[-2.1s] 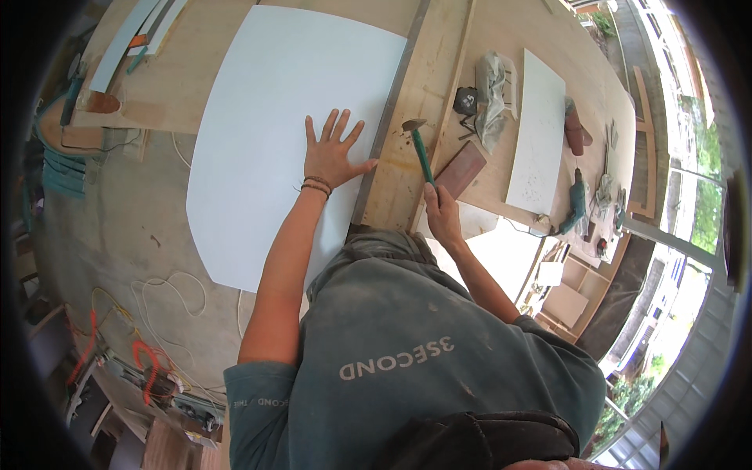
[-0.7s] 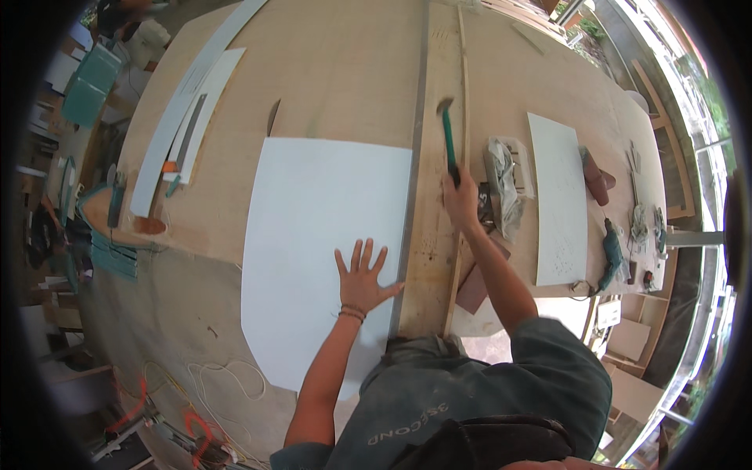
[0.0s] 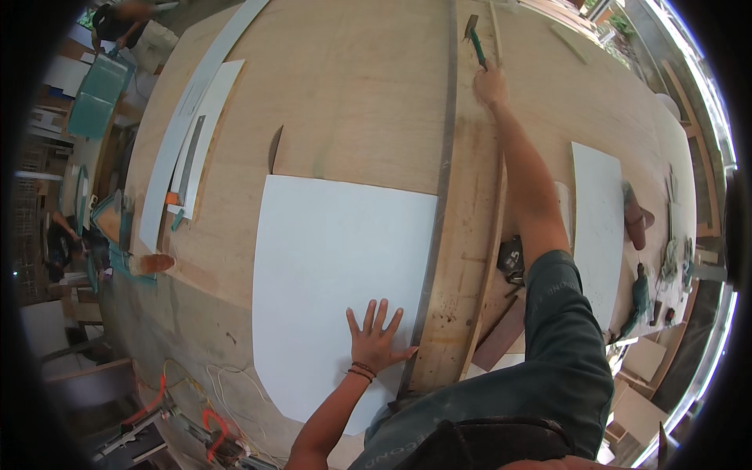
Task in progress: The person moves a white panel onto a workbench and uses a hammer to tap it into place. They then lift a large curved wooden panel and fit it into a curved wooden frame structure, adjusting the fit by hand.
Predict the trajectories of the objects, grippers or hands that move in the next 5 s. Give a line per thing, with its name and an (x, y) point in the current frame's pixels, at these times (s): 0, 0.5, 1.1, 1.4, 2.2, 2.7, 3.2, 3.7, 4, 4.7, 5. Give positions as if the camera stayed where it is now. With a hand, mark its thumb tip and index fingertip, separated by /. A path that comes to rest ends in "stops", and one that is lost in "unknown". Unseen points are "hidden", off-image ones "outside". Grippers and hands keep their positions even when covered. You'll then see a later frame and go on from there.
green-handled hammer: (476, 43) (479, 44) (536, 102) (532, 134) (513, 142) stops
white-faced shaped plywood panel: (338, 291) (339, 292) (322, 308) (318, 336) (331, 326) (328, 329) (350, 316) (364, 319) (368, 314) (332, 331) (333, 325)
left hand: (416, 348)/(400, 312) (418, 347)/(401, 310) (418, 339)/(400, 302) (388, 368)/(376, 348) unknown
right hand: (480, 67)/(487, 58) (485, 69)/(488, 57) (523, 125)/(532, 114) (516, 180)/(525, 157) (349, 399)/(358, 390) (339, 398)/(335, 385) (337, 415)/(341, 400) (335, 417)/(339, 409) (336, 419)/(342, 411) (332, 418)/(335, 407) (335, 414)/(340, 404)

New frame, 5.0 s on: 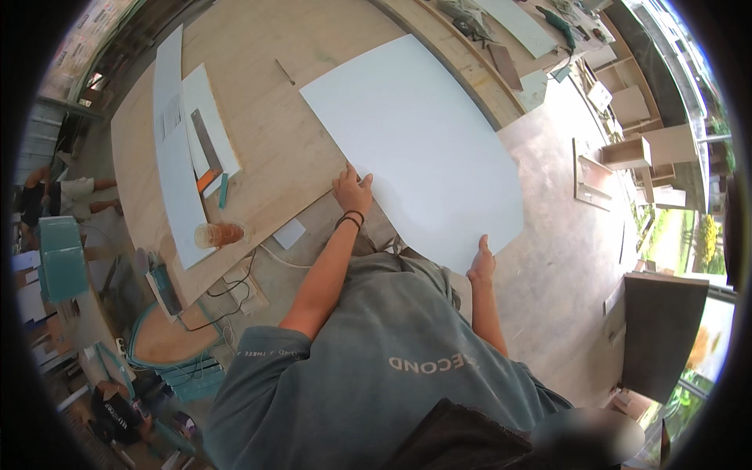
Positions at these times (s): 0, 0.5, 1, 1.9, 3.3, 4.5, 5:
white-faced shaped plywood panel: (417, 148) (413, 141) (407, 135) (392, 117) (364, 75) (343, 55) (331, 47)
left hand: (371, 178)/(351, 165) (368, 169)/(346, 158) (361, 158)/(340, 148) (344, 133)/(325, 127) (345, 135)/(324, 128) (358, 128)/(345, 127) (308, 256)/(312, 264)
right hand: (485, 237)/(478, 237) (481, 229)/(471, 228) (475, 221)/(468, 219) (462, 193)/(450, 194) (420, 145)/(443, 147) (386, 130)/(374, 103) (376, 112)/(362, 88)

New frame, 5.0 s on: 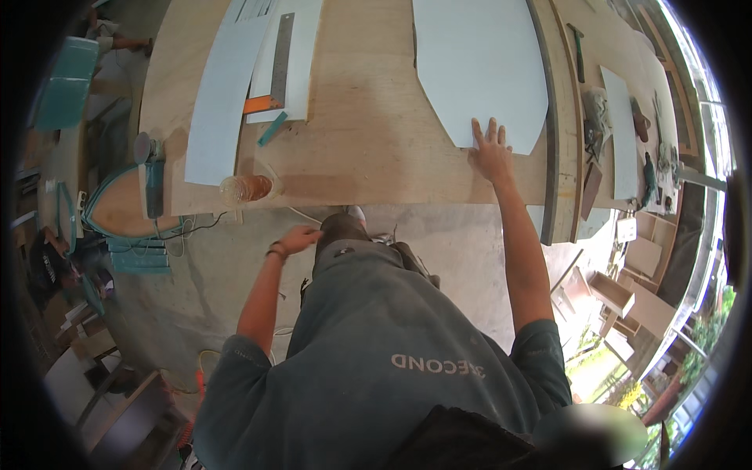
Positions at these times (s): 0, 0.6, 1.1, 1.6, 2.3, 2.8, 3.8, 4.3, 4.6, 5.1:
white-faced shaped plywood panel: (479, 59) (482, 53) (480, 38) (480, 32) (479, 31) (480, 28) (473, 0) stops
left hand: (320, 233)/(318, 238) (187, 205)/(202, 198) (190, 198)/(195, 202) (188, 200)/(194, 202) (214, 213)/(222, 219) (213, 209)/(219, 216) (190, 205)/(200, 203) (188, 211)/(199, 208) (189, 220)/(199, 214) (184, 222)/(189, 224)
right hand: (470, 151)/(475, 120) (476, 135)/(478, 103) (478, 118)/(479, 88) (476, 118)/(478, 87) (476, 118)/(478, 86) (476, 112)/(478, 80) (474, 88)/(478, 57) (474, 73)/(476, 46) (487, 69)/(482, 49) outside

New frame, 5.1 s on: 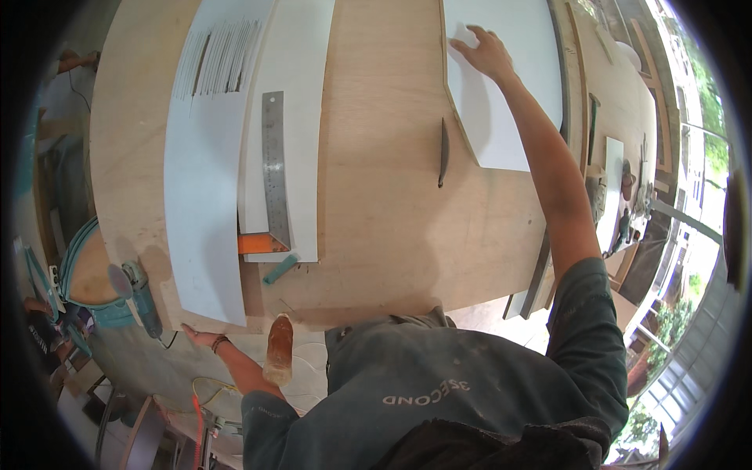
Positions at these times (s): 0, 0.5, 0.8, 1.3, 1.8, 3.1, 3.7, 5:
white-faced shaped plywood panel: (505, 76) (502, 80) (555, 92) (605, 172) (564, 395) (476, 467) (499, 438) (479, 456)
left hand: (181, 327)/(183, 318) (181, 328)/(188, 319) (231, 346)/(243, 342) (311, 337)/(307, 332) (486, 325)/(492, 302) (483, 421)/(480, 419) (498, 414)/(498, 411) (488, 440)/(485, 438)
right hand: (456, 42)/(473, 25) (443, 25)/(438, 5) (529, 18)/(527, 4) (662, 163)/(670, 138) (602, 449)/(613, 446) outside outside/(478, 468) outside

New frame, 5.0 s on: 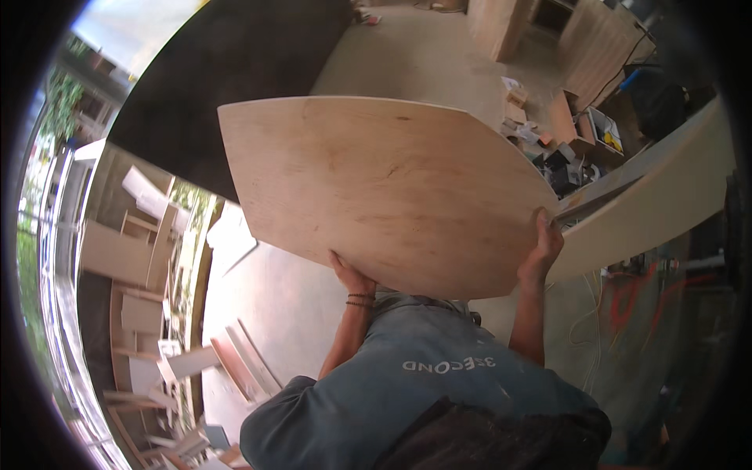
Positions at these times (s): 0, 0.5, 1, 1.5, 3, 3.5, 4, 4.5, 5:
white-faced shaped plywood panel: (382, 194) (422, 48) outside outside outside (613, 3) (612, 13) stops
left hand: (333, 249)/(341, 237) (360, 84)/(376, 87) (378, 6)/(389, 9) outside outside outside outside stops
right hand: (547, 212)/(535, 204) (521, 64)/(520, 71) outside/(490, 0) outside (625, 28)/(624, 31) (642, 35)/(643, 42) (639, 36)/(640, 41) (635, 34)/(635, 38) (632, 36)/(631, 39)

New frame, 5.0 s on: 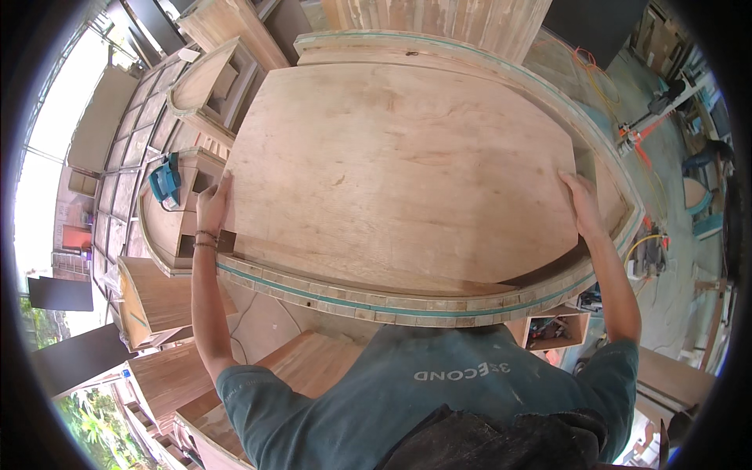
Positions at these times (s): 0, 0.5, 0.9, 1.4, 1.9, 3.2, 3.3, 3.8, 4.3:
white-faced shaped plywood panel: (397, 174) (405, 170) (402, 171) (394, 196) (406, 209) (448, 204) (447, 206) (444, 213) (448, 215)
left hand: (227, 173)/(227, 200) (238, 172)/(234, 196) (246, 180)/(244, 181) (258, 189)/(255, 178) (256, 195)/(251, 177) (230, 199)/(227, 182) stops
right hand: (564, 174)/(556, 176) (567, 178)/(562, 181) (564, 179)/(563, 181) (567, 201)/(583, 181) (572, 210)/(587, 196) (581, 216)/(592, 210) stops

